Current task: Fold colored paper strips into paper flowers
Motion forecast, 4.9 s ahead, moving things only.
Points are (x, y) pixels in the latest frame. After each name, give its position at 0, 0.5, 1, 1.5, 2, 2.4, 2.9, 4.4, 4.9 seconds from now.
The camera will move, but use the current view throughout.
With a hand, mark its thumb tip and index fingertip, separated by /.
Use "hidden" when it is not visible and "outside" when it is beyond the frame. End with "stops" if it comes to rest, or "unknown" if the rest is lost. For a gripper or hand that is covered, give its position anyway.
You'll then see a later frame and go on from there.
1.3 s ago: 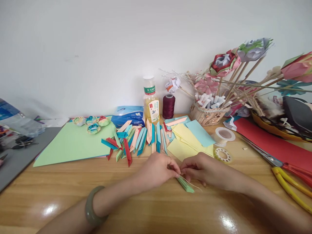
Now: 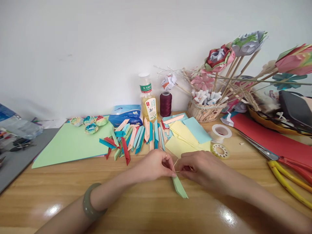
bundle of folded green paper strips: (177, 183) (175, 181) (172, 175) (174, 173) (171, 168) (171, 167) (171, 167) (171, 164) (168, 163)
thin yellow thread: (175, 168) (175, 166) (167, 161) (166, 163) (164, 159) (171, 159) (173, 160) (171, 162) (168, 158)
left hand: (178, 177)/(173, 173) (170, 171)/(172, 171) (168, 164)/(172, 166) (169, 163)/(170, 169) (167, 159)/(168, 162) (169, 159)/(169, 154) (169, 160)/(171, 157) (157, 157)/(162, 161) (163, 152)/(163, 152)
right hand: (182, 171)/(178, 177) (178, 163)/(175, 167) (178, 163)/(174, 166) (178, 164)/(173, 167) (176, 159)/(170, 163) (174, 160)/(172, 163) (178, 158)/(175, 160) (182, 165)/(183, 176) (182, 164)/(176, 170)

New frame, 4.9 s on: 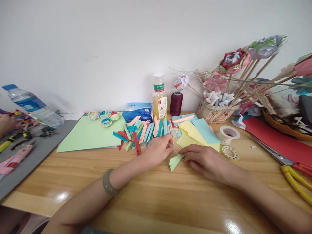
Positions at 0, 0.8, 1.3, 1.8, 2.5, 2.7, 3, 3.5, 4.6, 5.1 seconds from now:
left hand: (173, 148)/(172, 148) (182, 154)/(181, 154) (177, 149)/(176, 150) (174, 148)/(174, 150) (179, 154)/(181, 155) (179, 153)/(180, 155) (176, 153)/(177, 154) (175, 152)/(176, 152) (177, 155)/(176, 151) (176, 155)/(174, 152)
right hand: (191, 160)/(185, 166) (191, 159)/(184, 164) (187, 157)/(186, 160) (188, 158)/(190, 162) (185, 151)/(185, 156) (181, 149)/(179, 149) (181, 155)/(177, 150) (181, 154)/(177, 149) (182, 153)/(182, 152) (181, 153)/(178, 155)

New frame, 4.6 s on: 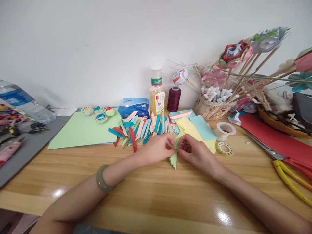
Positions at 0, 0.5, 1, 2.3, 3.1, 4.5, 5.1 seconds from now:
bundle of folded green paper strips: (175, 153) (174, 155) (174, 156) (174, 155) (170, 155) (186, 153) (183, 155)
left hand: (174, 151)/(173, 147) (173, 151)/(171, 148) (170, 152)/(172, 149) (169, 151)/(169, 152) (162, 147)/(168, 153) (181, 152)/(174, 142) (188, 162)/(187, 163)
right hand: (179, 149)/(178, 148) (178, 149)/(174, 150) (178, 151)/(178, 155) (180, 155)/(177, 156) (177, 157)/(176, 156) (187, 143)/(182, 147) (197, 156)/(185, 141)

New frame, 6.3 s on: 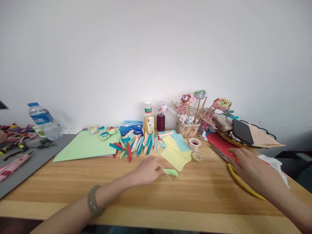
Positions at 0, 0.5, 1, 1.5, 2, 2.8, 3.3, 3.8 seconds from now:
scissors with red and yellow handles: (233, 164) (238, 168) (218, 174) (199, 179) (194, 176) (190, 172) (187, 173) (186, 170)
thin yellow thread: (172, 179) (173, 182) (172, 165) (170, 161) (170, 160) (171, 151) stops
left hand: (166, 169)/(166, 174) (162, 176)/(169, 169) (167, 166)/(168, 166) (170, 163)/(169, 163) (171, 163)/(171, 162) stops
right hand: (220, 154)/(218, 153) (243, 171)/(244, 177) unknown

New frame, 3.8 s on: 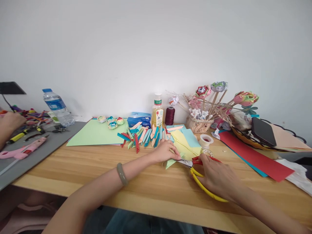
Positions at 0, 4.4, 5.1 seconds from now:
bundle of folded green paper strips: (173, 161) (184, 173) (180, 171)
scissors with red and yellow handles: (194, 166) (231, 204) (212, 190)
left hand: (181, 159)/(180, 157) (179, 180)/(179, 171) (176, 169)/(176, 171)
right hand: (194, 171)/(201, 167) (244, 215)/(242, 204) (223, 197)/(220, 192)

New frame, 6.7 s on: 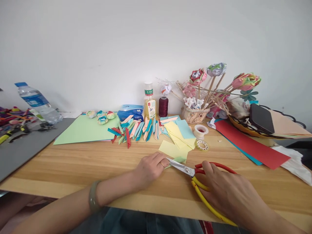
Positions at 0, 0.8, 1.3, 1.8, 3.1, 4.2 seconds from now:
bundle of folded green paper strips: (175, 162) (173, 162) (169, 164) (170, 156) (161, 121) (163, 119)
scissors with red and yellow handles: (195, 174) (191, 174) (213, 168) (237, 161) (224, 138) (224, 138)
left hand: (166, 164)/(166, 166) (166, 164)/(165, 167) (153, 140)/(158, 138) (165, 160)/(168, 159) (159, 127)/(160, 122) (154, 117)/(162, 127)

